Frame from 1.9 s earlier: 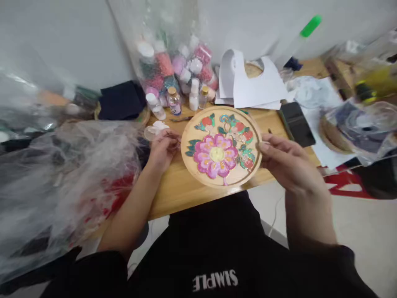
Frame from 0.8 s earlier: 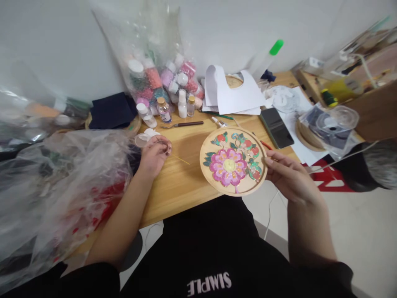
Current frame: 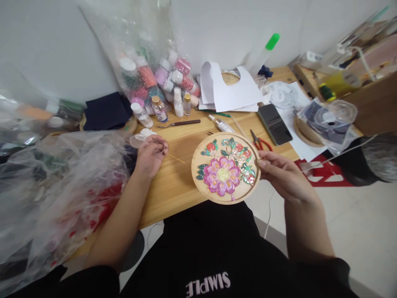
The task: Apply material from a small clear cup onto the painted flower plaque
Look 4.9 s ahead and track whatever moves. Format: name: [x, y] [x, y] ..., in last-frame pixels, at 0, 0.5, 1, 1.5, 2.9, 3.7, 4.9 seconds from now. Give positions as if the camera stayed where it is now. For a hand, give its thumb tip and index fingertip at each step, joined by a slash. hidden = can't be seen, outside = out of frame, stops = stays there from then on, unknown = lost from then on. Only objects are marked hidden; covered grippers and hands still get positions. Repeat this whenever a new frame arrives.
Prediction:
round wooden plaque with painted flower: [226, 168] [226, 174] [228, 179] [225, 185] [196, 166] stops
small clear plastic cup: [159, 147] [159, 147] [159, 147] [160, 147] [159, 148] [162, 138] [172, 132]
thin gold wire stick: [177, 158] [177, 158] [177, 157] [178, 158] [173, 151] [180, 132] hidden
left hand: [163, 147]/[161, 142] [163, 147]/[161, 142] [163, 147]/[161, 142] [162, 147]/[161, 142] [162, 147]/[161, 143] [176, 144]/[165, 133] [178, 136]/[174, 126]
right hand: [257, 160]/[251, 156] [254, 163]/[250, 160] [256, 164]/[250, 160] [252, 167]/[247, 162] [175, 158]/[175, 146] [188, 133]/[183, 135] [193, 130]/[189, 129]

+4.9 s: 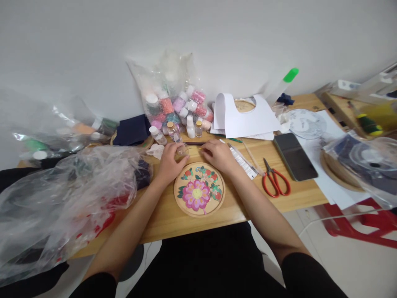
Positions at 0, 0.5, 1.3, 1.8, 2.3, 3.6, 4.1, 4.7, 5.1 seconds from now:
crumpled white tissue: [156, 151] [156, 151] [156, 151] [156, 151] [156, 151] hidden [208, 231] [229, 196] [230, 193]
left hand: [187, 156]/[185, 147] [186, 156]/[185, 146] [168, 186]/[171, 179] [186, 212]/[177, 181] [190, 215]/[180, 178] [160, 159]/[165, 162] [200, 239]/[207, 232] [180, 208]/[170, 188] [186, 210]/[175, 188]
right hand: [202, 152]/[198, 151] [202, 152]/[199, 151] [219, 142]/[214, 143] [238, 190]/[232, 181] [230, 194]/[223, 182] [244, 202]/[236, 191] [205, 240]/[200, 228] [228, 198]/[224, 194] [223, 188]/[219, 187]

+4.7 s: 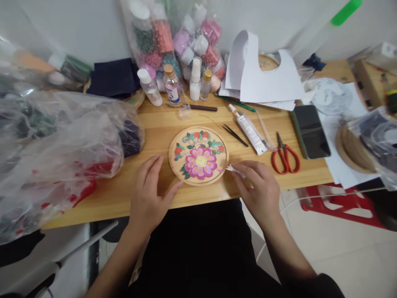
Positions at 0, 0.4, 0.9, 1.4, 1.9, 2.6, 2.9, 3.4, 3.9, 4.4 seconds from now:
crumpled white tissue: [235, 170] [236, 166] [230, 164] [230, 163] [236, 168] [222, 170] [220, 170] [223, 169] [218, 167] [218, 167]
left hand: [178, 180]/[166, 156] [184, 182]/[173, 157] stops
right hand: [235, 171]/[230, 167] [229, 161]/[225, 159] [222, 156]/[219, 158] [222, 156]/[220, 158] [226, 162]/[225, 165] [228, 171]/[223, 171] [225, 170]/[222, 171] stops

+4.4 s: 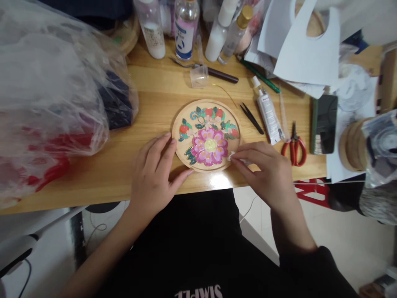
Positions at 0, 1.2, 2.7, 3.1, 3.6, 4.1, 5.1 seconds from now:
crumpled white tissue: [233, 156] [237, 157] [234, 156] [236, 154] [281, 200] [304, 273] [272, 185]
left hand: [189, 168]/[184, 138] [188, 169]/[181, 138] [193, 169]/[181, 141] [192, 169]/[179, 141] [188, 171]/[183, 151] [295, 274]/[288, 253] [269, 186]/[263, 181]
right hand: [236, 157]/[232, 161] [237, 156]/[228, 147] [238, 154]/[226, 153] [242, 155]/[230, 145] [282, 209]/[278, 179] outside/[314, 245] [293, 187]/[264, 178]

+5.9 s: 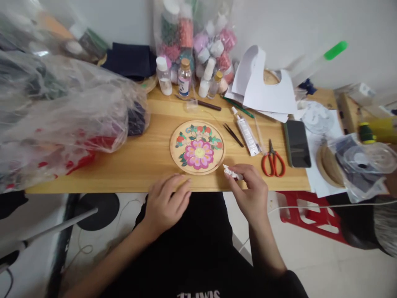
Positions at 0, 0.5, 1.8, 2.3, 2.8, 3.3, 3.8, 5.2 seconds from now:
crumpled white tissue: [231, 172] [223, 167] [221, 162] [222, 162] [227, 160] [222, 164] [228, 159] [232, 166]
left hand: [185, 189]/[191, 181] [205, 193]/[209, 181] stops
right hand: [229, 174]/[228, 171] [219, 167]/[216, 163] [218, 168]/[212, 167] [219, 166]/[214, 166] [225, 165]/[219, 163] [220, 168]/[215, 169] [227, 165]/[220, 164] [236, 164]/[235, 161]

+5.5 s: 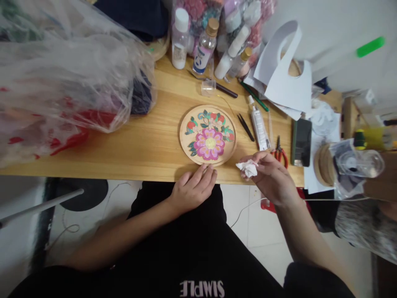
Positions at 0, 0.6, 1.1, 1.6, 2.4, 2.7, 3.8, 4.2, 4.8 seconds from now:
crumpled white tissue: [247, 169] [246, 177] [244, 168] [225, 160] [244, 151] [230, 156] [235, 146] [235, 145] [236, 163]
right hand: [256, 165]/[255, 163] [250, 178]/[251, 174] [244, 173]/[240, 165] [230, 165]/[223, 162] [246, 158]/[234, 156] [234, 162]/[223, 160] [241, 153]/[230, 150] [238, 150]/[232, 149] [240, 169]/[233, 165]

